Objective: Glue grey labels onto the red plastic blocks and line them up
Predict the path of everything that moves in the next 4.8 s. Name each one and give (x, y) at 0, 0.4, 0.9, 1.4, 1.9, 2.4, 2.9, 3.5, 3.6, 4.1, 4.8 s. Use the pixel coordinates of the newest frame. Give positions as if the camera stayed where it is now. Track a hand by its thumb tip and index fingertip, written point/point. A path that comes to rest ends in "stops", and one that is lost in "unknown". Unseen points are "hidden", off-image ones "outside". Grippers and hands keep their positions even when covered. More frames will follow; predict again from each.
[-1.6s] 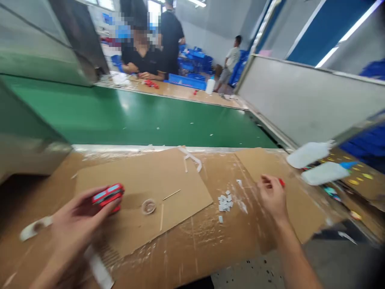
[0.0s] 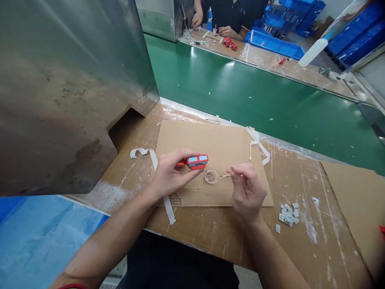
red plastic block: (197, 162) (198, 163) (200, 164) (209, 173) (209, 173) (204, 168) (186, 155) (233, 172) (237, 172) (234, 177) (229, 185)
wooden glue swab: (226, 176) (212, 176) (226, 173) (222, 177) (219, 178) (228, 176) (216, 182) hidden hidden hidden hidden
small grey label: hidden hidden hidden hidden hidden hidden hidden (299, 199) (273, 196) (235, 185) (231, 192)
left hand: (202, 169)/(201, 157) (203, 169)/(201, 158) (206, 171)/(206, 161) (215, 179)/(216, 170) (213, 179)/(216, 169) (209, 174)/(211, 165) (194, 159)/(187, 146) (233, 185)/(235, 163) (238, 191)/(242, 164) (228, 190)/(242, 180) (226, 199)/(236, 177)
right hand: (232, 174)/(229, 171) (218, 174)/(212, 176) (237, 172)/(235, 172) (234, 178)/(234, 178) (231, 179)/(229, 179) (237, 179)/(233, 181) (321, 203)/(311, 193) (297, 201)/(289, 196) (276, 198)/(272, 193) (239, 188)/(233, 194) (238, 198)/(244, 192)

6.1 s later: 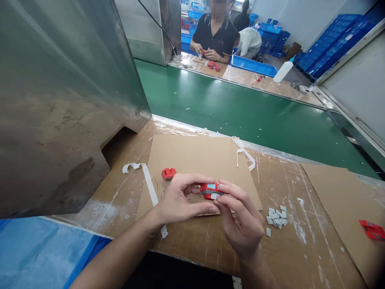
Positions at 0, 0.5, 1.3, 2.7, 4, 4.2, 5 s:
red plastic block: (211, 190) (213, 194) (211, 193) (208, 199) (224, 214) (226, 220) (225, 227)
small grey label: (215, 196) (216, 201) (221, 194) hidden (225, 218) (228, 223) (228, 232)
left hand: (218, 208)/(218, 185) (216, 210)/(218, 187) (220, 214)/(219, 182) (221, 223)/(216, 191) (227, 219)/(230, 220) (227, 227)/(231, 231) (226, 235)/(231, 237)
right hand: (220, 201)/(214, 202) (223, 206)/(216, 204) (218, 197)/(219, 194) (223, 199)/(216, 206) (239, 227)/(244, 214) (243, 235)/(247, 223) (239, 252)/(245, 231)

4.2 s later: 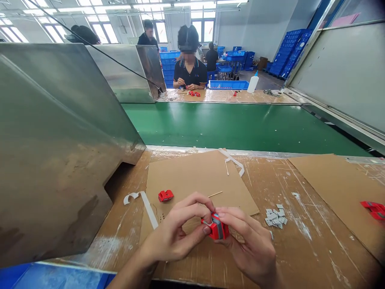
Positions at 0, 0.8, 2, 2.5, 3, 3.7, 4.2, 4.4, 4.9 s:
red plastic block: (218, 227) (218, 234) (223, 223) (308, 194) stops
red plastic block: (165, 195) (165, 195) (165, 195) (165, 195) (165, 195) (171, 169) (170, 177) (168, 179) (166, 180)
wooden glue swab: hidden (196, 202) (196, 202) (196, 202) (196, 202) (197, 204) (194, 202) (194, 199) (201, 197)
small grey label: (207, 224) (209, 233) (232, 217) hidden hidden hidden hidden hidden hidden
brown cardboard sheet: (346, 205) (346, 205) (346, 205) (346, 205) (328, 205) (312, 197) stops
left hand: (209, 229)/(211, 231) (210, 237)/(213, 237) unknown
right hand: (220, 232)/(216, 219) (219, 248)/(218, 227) (236, 233)/(233, 217) outside (348, 239)/(363, 239) (202, 209)/(201, 209) (198, 209)/(194, 212) (197, 202)/(193, 205) (203, 193)/(206, 195)

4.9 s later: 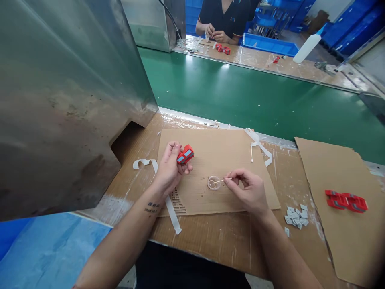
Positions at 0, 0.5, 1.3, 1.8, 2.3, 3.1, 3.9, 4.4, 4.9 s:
red plastic block: (185, 155) (187, 151) (193, 154) (209, 172) (212, 178) (209, 174) (195, 161) (209, 165) (229, 171)
wooden glue swab: (221, 181) (222, 180) (230, 179) (242, 178) (229, 182) (253, 183) (216, 188) stops
left hand: (184, 141)/(180, 149) (192, 152)/(193, 149) (199, 160)/(197, 151) (214, 178)/(213, 169) (218, 184)/(217, 175) (213, 180)/(214, 172) (201, 166)/(192, 152) unknown
right hand: (225, 178)/(229, 181) (226, 176)/(231, 179) (236, 174)/(243, 177) (255, 174)/(262, 180) (238, 180)/(245, 183) (260, 184)/(271, 190) (309, 211)/(296, 205) unknown

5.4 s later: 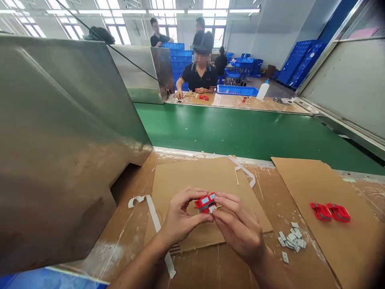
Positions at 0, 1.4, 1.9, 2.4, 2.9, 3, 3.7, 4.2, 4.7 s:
red plastic block: (206, 203) (210, 205) (213, 211) (213, 212) (212, 216) (213, 217) stops
small grey label: (212, 209) (206, 207) (206, 211) (205, 210) (206, 212) (207, 214) (208, 215) (207, 216) (207, 218)
left hand: (214, 220)/(209, 199) (206, 212)/(205, 199) (205, 213)/(210, 211) (207, 215)/(207, 215) (206, 215)/(207, 213) (206, 218)/(208, 215) (206, 217)/(207, 214) (204, 217)/(206, 218) (204, 216)/(209, 220)
right hand: (219, 214)/(211, 215) (216, 213)/(216, 199) (213, 216)/(213, 202) (214, 218)/(215, 206) (213, 215)/(211, 208) (214, 217)/(211, 212) (216, 215)/(212, 212) (219, 216)/(211, 212) (218, 216)/(209, 214)

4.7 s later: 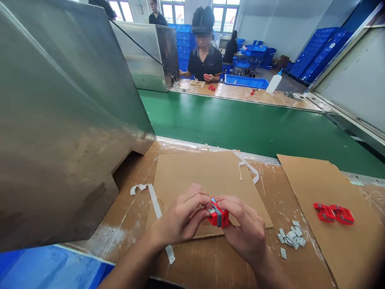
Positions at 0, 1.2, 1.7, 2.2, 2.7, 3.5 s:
left hand: (208, 210)/(212, 213) (208, 208)/(212, 205) (203, 203)/(207, 207) (205, 203)/(212, 203) (202, 206)/(209, 208) (201, 204)/(199, 209)
right hand: (222, 210)/(214, 208) (215, 218)/(215, 200) (213, 217)/(212, 201) (215, 214)/(214, 199) (213, 216)/(210, 201) (210, 216)/(211, 201)

